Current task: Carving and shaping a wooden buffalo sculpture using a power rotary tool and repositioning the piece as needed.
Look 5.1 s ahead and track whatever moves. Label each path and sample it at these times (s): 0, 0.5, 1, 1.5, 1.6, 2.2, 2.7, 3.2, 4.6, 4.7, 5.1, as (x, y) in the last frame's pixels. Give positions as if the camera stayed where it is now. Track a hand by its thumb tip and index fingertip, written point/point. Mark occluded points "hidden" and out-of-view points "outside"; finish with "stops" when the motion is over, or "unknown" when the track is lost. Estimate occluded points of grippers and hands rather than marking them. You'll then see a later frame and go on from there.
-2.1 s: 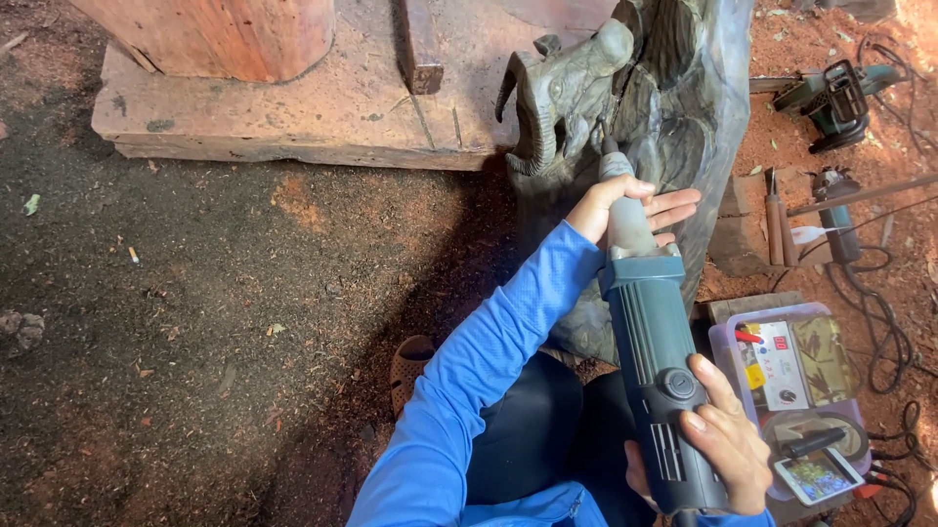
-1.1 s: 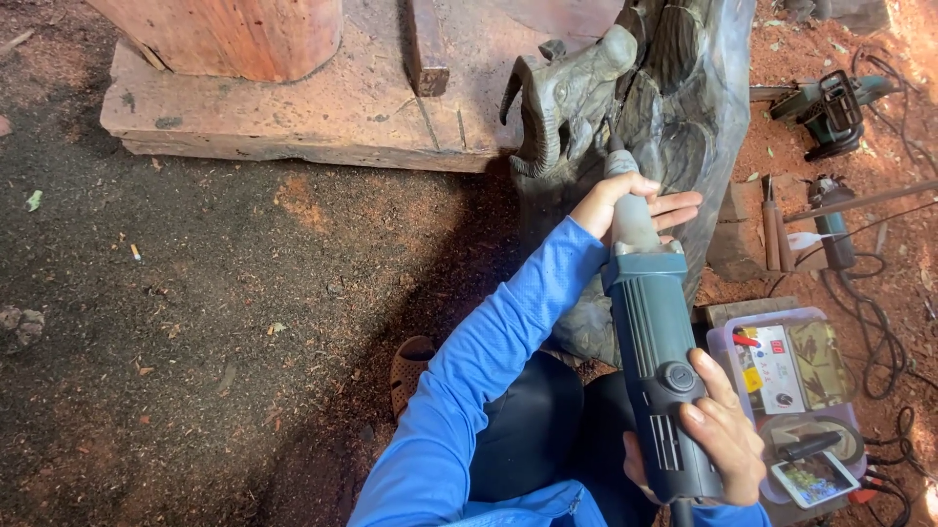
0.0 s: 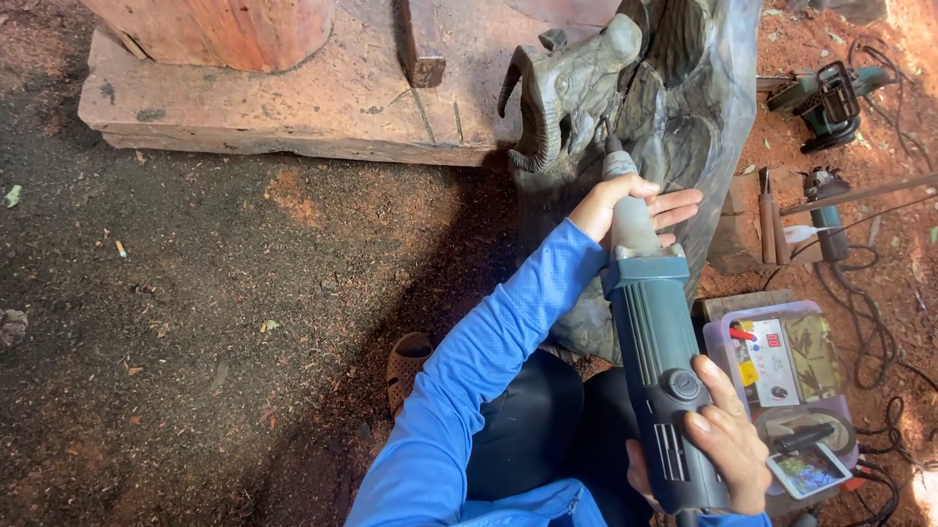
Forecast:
teal and grey power rotary tool: (651, 315) (651, 318) (651, 320) (655, 328) (657, 341) (634, 299) (638, 298) (637, 303) (645, 303) stops
left hand: (643, 188)/(647, 202) (643, 193)/(650, 205) (641, 196)/(685, 199) (636, 205)/(680, 200) (651, 215)/(693, 209) (640, 177)/(640, 190) (640, 180)/(642, 190) (639, 190)/(642, 199) (642, 191)/(640, 203) (642, 191)/(647, 198) (643, 196)/(638, 203)
right hand: (636, 444)/(690, 412) (639, 447)/(691, 416) (640, 450)/(694, 421) (650, 461)/(707, 430) (649, 468)/(698, 454) (599, 413)/(638, 399) (603, 419)/(648, 401) (603, 420)/(648, 405) (616, 432)/(671, 404) stops

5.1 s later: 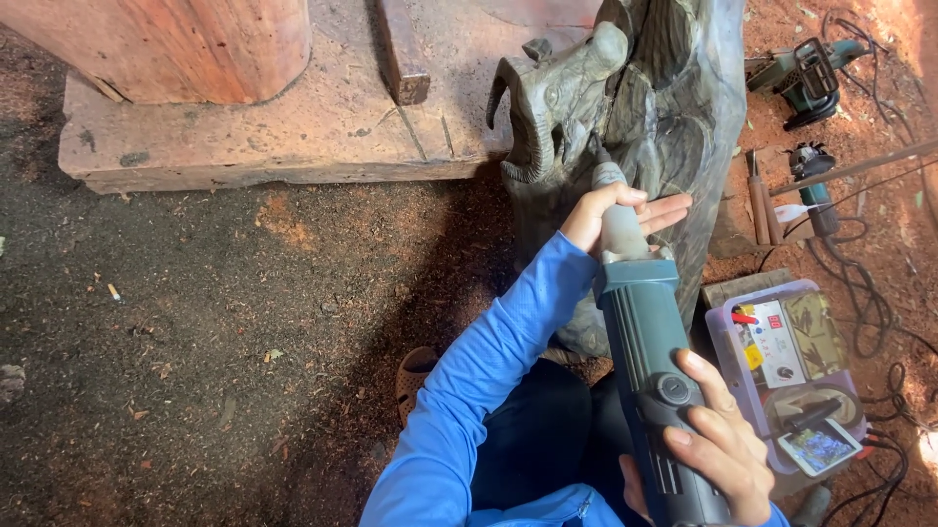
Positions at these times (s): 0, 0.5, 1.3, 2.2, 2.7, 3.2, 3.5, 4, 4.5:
teal and grey power rotary tool: (645, 318) (646, 321) (637, 328) (629, 337) (630, 337) (628, 341) (613, 333) (613, 334) (622, 332)
left hand: (632, 198)/(627, 207) (628, 203)/(624, 212) (607, 209)/(649, 201) (592, 219)/(640, 200) (593, 217)/(630, 204) (583, 221)/(625, 207) (575, 216)/(604, 209) (553, 219)/(553, 226) (565, 216)/(569, 226)
right hand: (630, 453)/(680, 427) (635, 459)/(681, 429) (640, 458)/(686, 442) (636, 463)/(674, 452) (640, 465)/(683, 442) (647, 473)/(688, 445) (624, 451)/(664, 440) (678, 453)/(680, 431) (676, 448)/(688, 430)

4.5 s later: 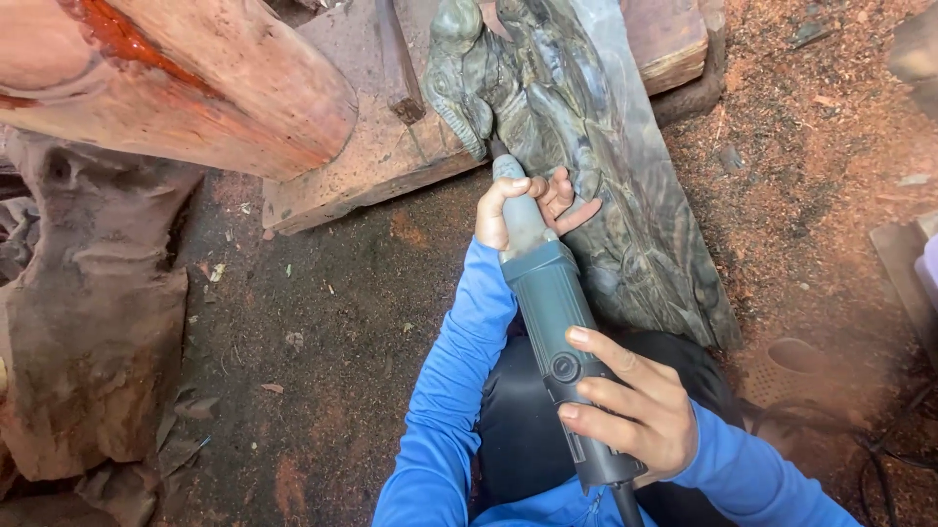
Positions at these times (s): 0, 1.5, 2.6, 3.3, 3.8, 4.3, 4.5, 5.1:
left hand: (520, 182)/(526, 191) (517, 189)/(526, 184) (525, 180)/(539, 177) stops
right hand: (567, 432)/(566, 412) (577, 426)/(591, 397) (577, 422)/(592, 403) (575, 424)/(585, 405) (567, 422)/(578, 412) (582, 426)/(590, 402) (586, 428)/(595, 402) (583, 423)/(600, 401)

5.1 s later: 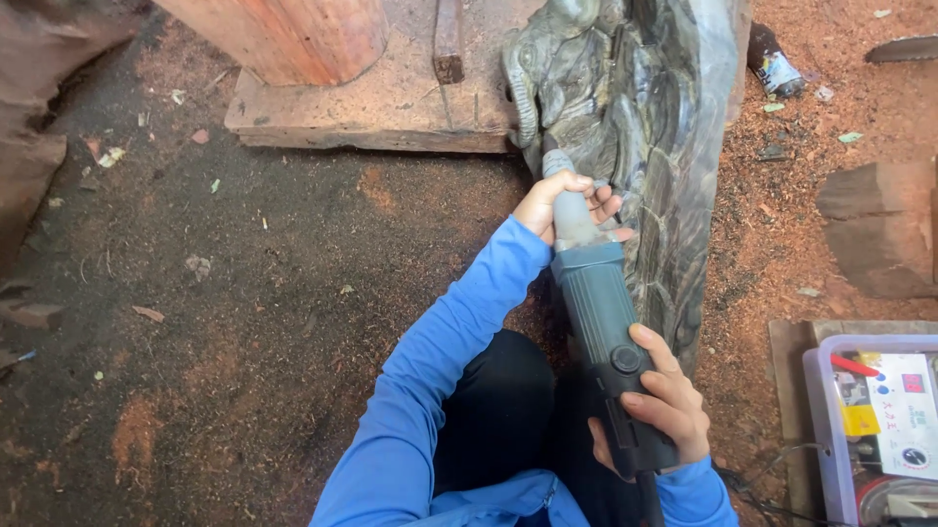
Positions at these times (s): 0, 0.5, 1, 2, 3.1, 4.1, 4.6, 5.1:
teal and grey power rotary tool: (599, 296) (601, 295) (606, 293) (622, 292) (628, 289) (617, 296) stops
left hand: (582, 183)/(596, 185) (584, 180)/(594, 181) (603, 177)/(616, 171) (606, 173)/(628, 168) (605, 175)/(609, 175) (608, 175)/(622, 181) (614, 180)/(623, 188) (610, 185)/(626, 189)
right hand: (592, 415)/(632, 395) (587, 415)/(629, 395) (575, 416)/(623, 396) (606, 415)/(657, 392) (616, 419)/(667, 381) (612, 420)/(645, 389) (605, 420)/(639, 393) (613, 427)/(646, 397)

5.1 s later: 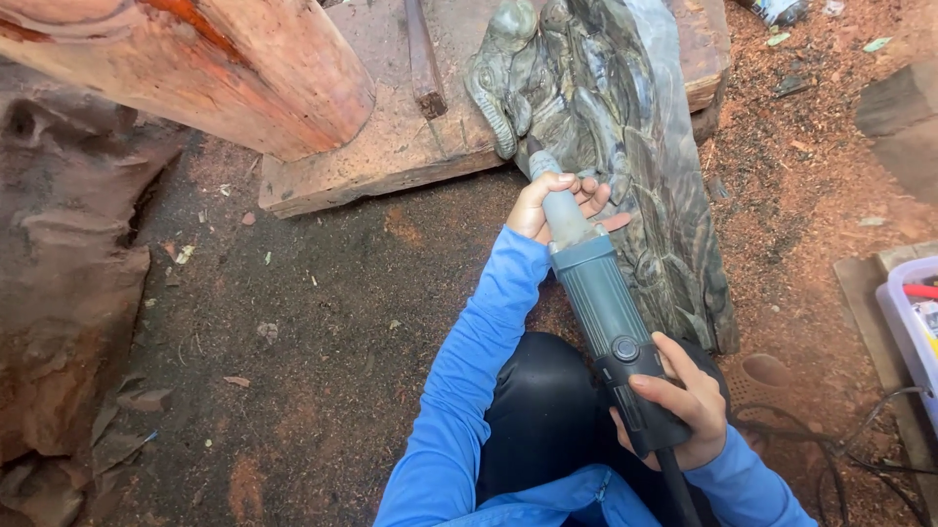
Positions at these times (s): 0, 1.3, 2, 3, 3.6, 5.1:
left hand: (566, 179)/(582, 179) (555, 177)/(562, 180) (555, 179)/(557, 184) (557, 183)/(562, 185) (560, 181)/(564, 185) (562, 181)/(575, 194)
right hand: (619, 415)/(638, 379) (617, 413)/(644, 379) (615, 415)/(637, 382) (625, 417)/(641, 378) (617, 420)/(639, 385) (659, 414)/(653, 304)

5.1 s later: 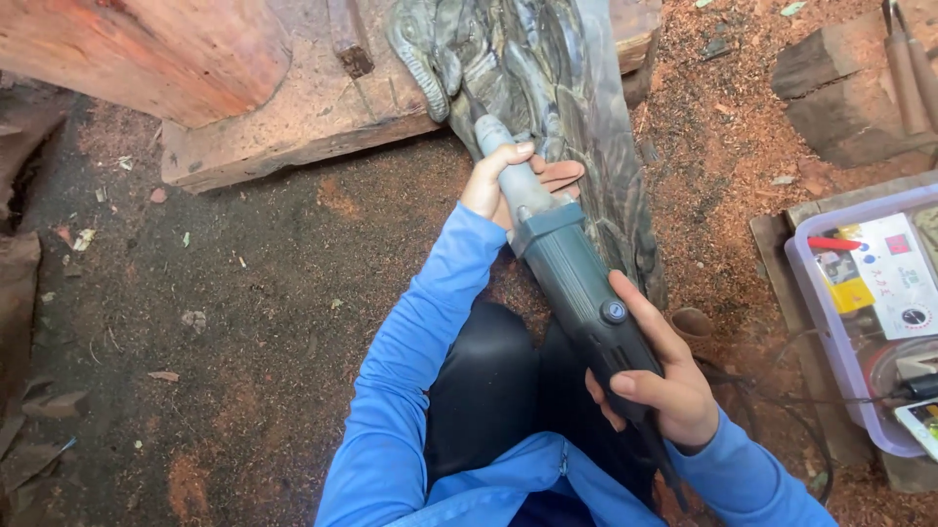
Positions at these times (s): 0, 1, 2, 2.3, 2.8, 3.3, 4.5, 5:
teal and grey power rotary tool: (569, 262) (561, 264) (563, 268) (569, 266) (573, 270) (567, 272) (558, 278) (538, 276)
left hand: (519, 151)/(532, 165) (519, 159)/(525, 158) (516, 155)/(527, 159) (529, 155)/(538, 155) (540, 153)/(548, 149) (538, 151)/(545, 149) (542, 153)/(550, 152) (541, 145)/(553, 144)
right hand: (621, 387)/(612, 277) (608, 386)/(604, 276) (612, 393)/(606, 282) (614, 390)/(614, 278) (609, 395)/(618, 283) (600, 400)/(610, 286) (578, 406)/(600, 298) (533, 406)/(575, 300)

